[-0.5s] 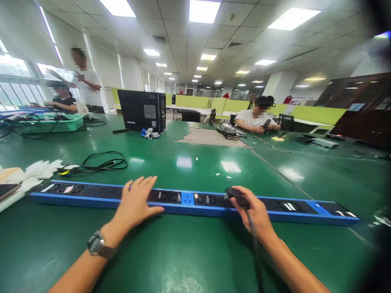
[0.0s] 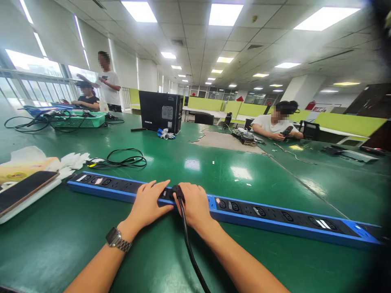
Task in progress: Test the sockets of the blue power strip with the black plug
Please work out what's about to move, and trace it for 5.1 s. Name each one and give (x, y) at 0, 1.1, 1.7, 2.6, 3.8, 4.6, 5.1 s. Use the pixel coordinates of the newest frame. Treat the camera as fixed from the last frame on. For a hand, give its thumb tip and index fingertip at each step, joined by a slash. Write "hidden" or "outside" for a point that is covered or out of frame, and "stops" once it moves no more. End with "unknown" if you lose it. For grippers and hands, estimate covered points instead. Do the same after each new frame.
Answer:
black plug with power cord: (178, 193) (213, 202) (191, 196) (172, 195) (258, 211) (217, 200) (218, 198)
left hand: (169, 205)/(170, 183) (210, 204)/(215, 195) (170, 208)/(170, 187) (170, 205)/(176, 185) (252, 219)/(253, 197) (197, 199)/(200, 190) (196, 197)/(199, 192)
right hand: (178, 195)/(178, 192) (225, 216)/(227, 199) (189, 198)/(187, 189) (177, 202)/(174, 187) (255, 215)/(253, 200) (215, 204)/(211, 196) (216, 197)/(214, 199)

